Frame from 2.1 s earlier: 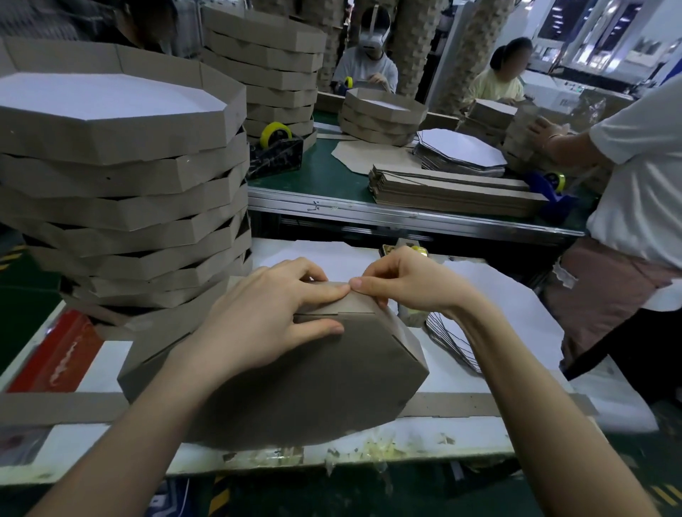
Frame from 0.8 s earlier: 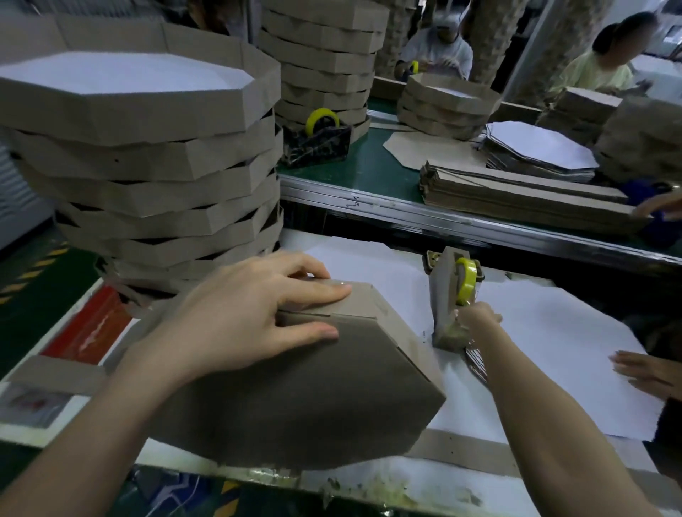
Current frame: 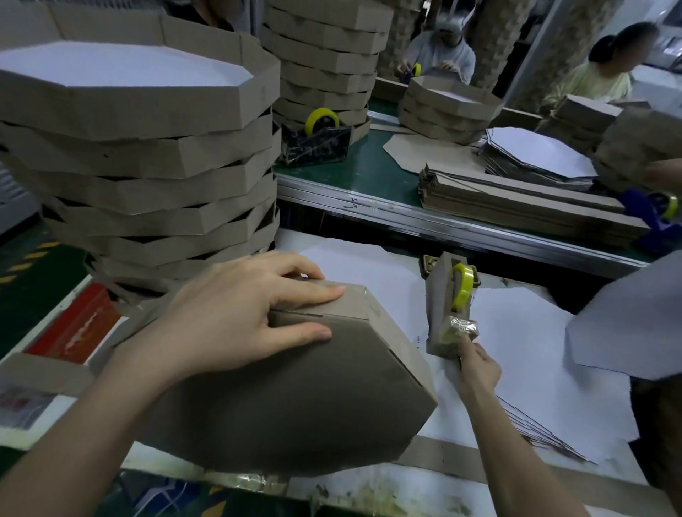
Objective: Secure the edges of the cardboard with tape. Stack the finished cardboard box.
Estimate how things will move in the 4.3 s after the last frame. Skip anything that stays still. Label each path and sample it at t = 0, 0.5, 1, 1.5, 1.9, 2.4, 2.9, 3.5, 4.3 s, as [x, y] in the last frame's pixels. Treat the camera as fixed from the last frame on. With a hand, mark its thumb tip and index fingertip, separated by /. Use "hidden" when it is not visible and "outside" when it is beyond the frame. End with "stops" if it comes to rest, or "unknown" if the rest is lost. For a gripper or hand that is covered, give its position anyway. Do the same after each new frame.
octagonal cardboard box: [275, 382] [273, 386] [259, 392] [250, 407] [255, 404] [254, 409] [243, 394] outside outside
piece of clear tape: [347, 293] [341, 294] [289, 310] hidden hidden hidden hidden hidden hidden
piece of clear tape: [464, 333] [462, 357] [367, 259] [358, 316] [341, 331] [368, 340] hidden hidden hidden
left hand: [332, 331]/[357, 290] [327, 331]/[351, 284] [315, 344]/[306, 289] [303, 357]/[346, 312] [304, 359]/[345, 328] [309, 393]/[325, 294] [284, 451]/[354, 222] unknown
right hand: [458, 341]/[454, 348] [458, 360]/[454, 367] [382, 254]/[382, 220] [356, 318]/[348, 292] [341, 321]/[348, 323] [361, 337]/[350, 359] [354, 422]/[373, 299] unknown

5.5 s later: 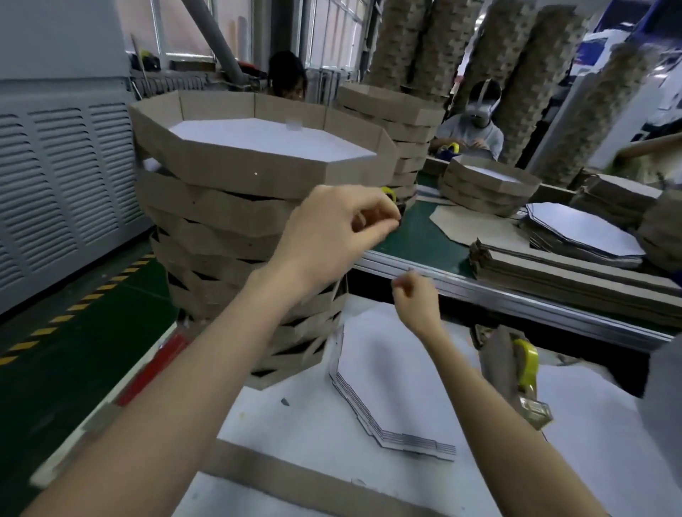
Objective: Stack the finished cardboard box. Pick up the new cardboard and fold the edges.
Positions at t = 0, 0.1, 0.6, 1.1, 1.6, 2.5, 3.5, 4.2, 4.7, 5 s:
octagonal cardboard sheet: [400, 375] [400, 375] [405, 376] [425, 374] outside outside outside outside [342, 508] [329, 490]
long creased cardboard strip: [320, 490] [320, 490] [320, 490] [320, 490] [320, 490] [350, 499] [524, 412] outside outside [619, 476]
left hand: [395, 219]/[397, 219] [415, 269]/[419, 270] [397, 297]/[403, 300] [398, 345]/[415, 288] [270, 484]/[288, 483] [192, 496]/[217, 502] [352, 489]/[415, 431] [436, 462]/[465, 329] [377, 399]/[403, 285] [371, 396]/[390, 302]
right hand: [400, 290]/[393, 285] [381, 351]/[387, 340] [393, 436]/[392, 404] [458, 349]/[451, 344] [326, 511]/outside [317, 512]/[336, 475] [455, 360]/[471, 391] outside/[680, 413] outside/[674, 441] [591, 424]/[589, 454]

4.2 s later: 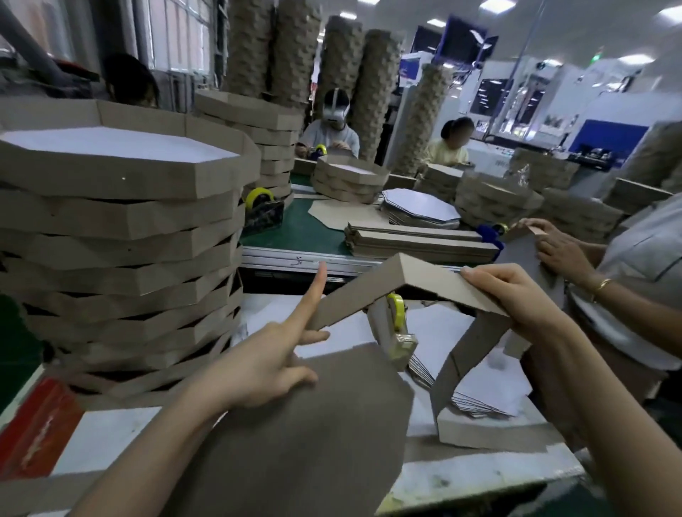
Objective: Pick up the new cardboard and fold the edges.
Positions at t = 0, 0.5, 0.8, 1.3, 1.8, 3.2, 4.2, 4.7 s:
octagonal cardboard sheet: [298, 442] [254, 403] [246, 407] [256, 402] [231, 386] [256, 375] [262, 377] [274, 375]
long creased cardboard strip: [496, 304] [484, 313] [435, 344] [366, 340] [367, 337] [353, 333] [359, 336] [357, 341]
left hand: [324, 370]/[320, 267] [274, 343]/[273, 246] [270, 345]/[270, 267] [285, 346]/[288, 260] [239, 337]/[177, 237] [254, 332]/[185, 247] [254, 333]/[204, 254] [281, 332]/[288, 314]
right hand: [463, 271]/[452, 294] [457, 287]/[460, 315] [423, 324]/[426, 344] [288, 279]/[294, 293] [299, 295]/[304, 305] [286, 298]/[294, 307] [293, 302]/[301, 311] [323, 283]/[321, 294]

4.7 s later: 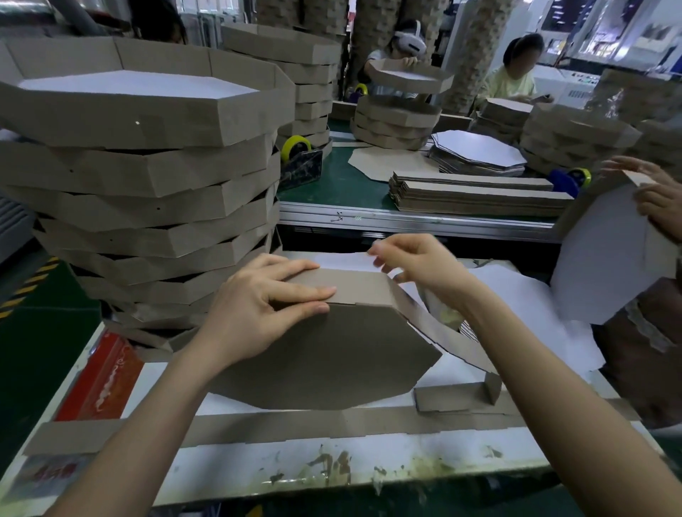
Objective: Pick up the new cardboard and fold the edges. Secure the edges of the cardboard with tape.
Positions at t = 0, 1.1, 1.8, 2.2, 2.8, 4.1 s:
octagonal cardboard sheet: [320, 352] [375, 312] [375, 309] [351, 325] [294, 358] [305, 353]
long creased cardboard strip: [416, 314] [457, 286] [455, 282] [436, 292] [357, 277] [387, 284]
piece of clear tape: hidden hidden [465, 321] [413, 245] [324, 291] hidden
left hand: [326, 304]/[334, 282] [398, 270]/[406, 261] [394, 271]/[402, 257] [360, 277]/[368, 265] [302, 297]/[304, 263] [324, 301]/[317, 267]
right hand: [372, 245]/[369, 257] [464, 289]/[464, 297] [464, 327]/[468, 334] [401, 250]/[402, 236] [360, 298]/[346, 295] [417, 260]/[393, 257]

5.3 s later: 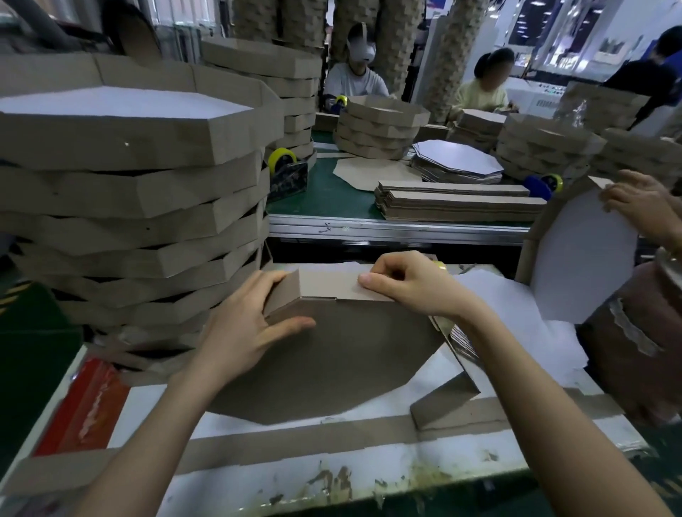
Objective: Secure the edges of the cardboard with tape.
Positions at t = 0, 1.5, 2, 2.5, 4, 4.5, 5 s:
octagonal cardboard sheet: [325, 357] [319, 363] [362, 336] [364, 324] [341, 341] [300, 371] [294, 382]
long creased cardboard strip: [373, 288] [379, 299] [422, 287] [422, 278] [401, 283] [327, 291] [370, 294]
piece of clear tape: hidden hidden hidden hidden [387, 250] [319, 283] [323, 321]
left hand: [314, 318]/[297, 273] [315, 310]/[325, 293] [377, 291]/[383, 284] [381, 281]/[387, 275] [349, 288]/[355, 279] [301, 301]/[301, 257] [295, 304]/[327, 279]
right hand: [358, 276]/[374, 291] [364, 262]/[351, 252] [441, 305]/[445, 310] [439, 300]/[441, 305] [389, 258]/[387, 242] [352, 298]/[320, 286] [338, 336]/[311, 324]

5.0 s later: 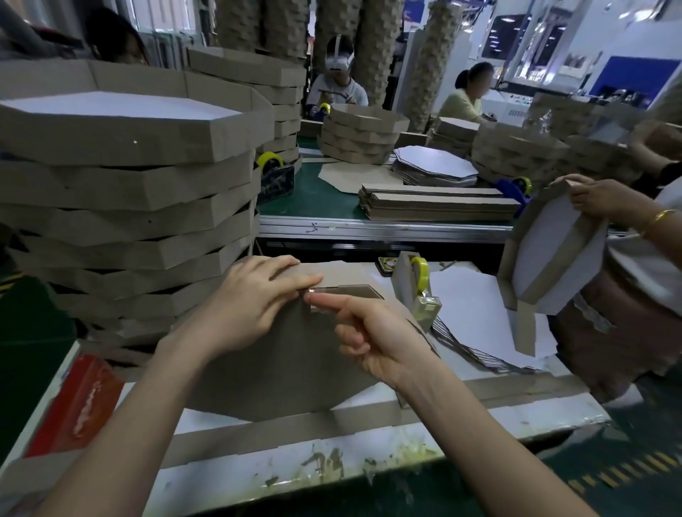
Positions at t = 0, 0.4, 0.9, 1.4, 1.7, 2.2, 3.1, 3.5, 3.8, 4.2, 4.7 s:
octagonal cardboard sheet: [290, 357] [302, 356] [302, 347] [299, 341] [325, 333] [321, 341] [318, 347] [324, 346] [341, 336] [357, 318] [357, 307]
long creased cardboard strip: [357, 277] [358, 278] [354, 272] [366, 277] [372, 270] [329, 277] [314, 288] [335, 290] [373, 278] [395, 263] [389, 252]
left hand: [289, 288]/[318, 264] [333, 282]/[328, 272] [321, 297]/[319, 265] [375, 306]/[362, 244] [379, 302]/[358, 246] [305, 310]/[285, 253] [289, 318]/[268, 260] [321, 302]/[325, 279] [350, 289]/[354, 276] [379, 272]/[383, 263] [371, 258]/[374, 250]
right hand: [329, 313]/[305, 303] [324, 314]/[305, 311] [388, 271]/[371, 277] [367, 274]/[356, 268] [385, 261]/[393, 288] [343, 266]/[357, 277] [324, 275]/[338, 285] [328, 270]/[338, 284] [405, 255]/[396, 257] [425, 302]/[424, 303] [430, 286]/[428, 293]

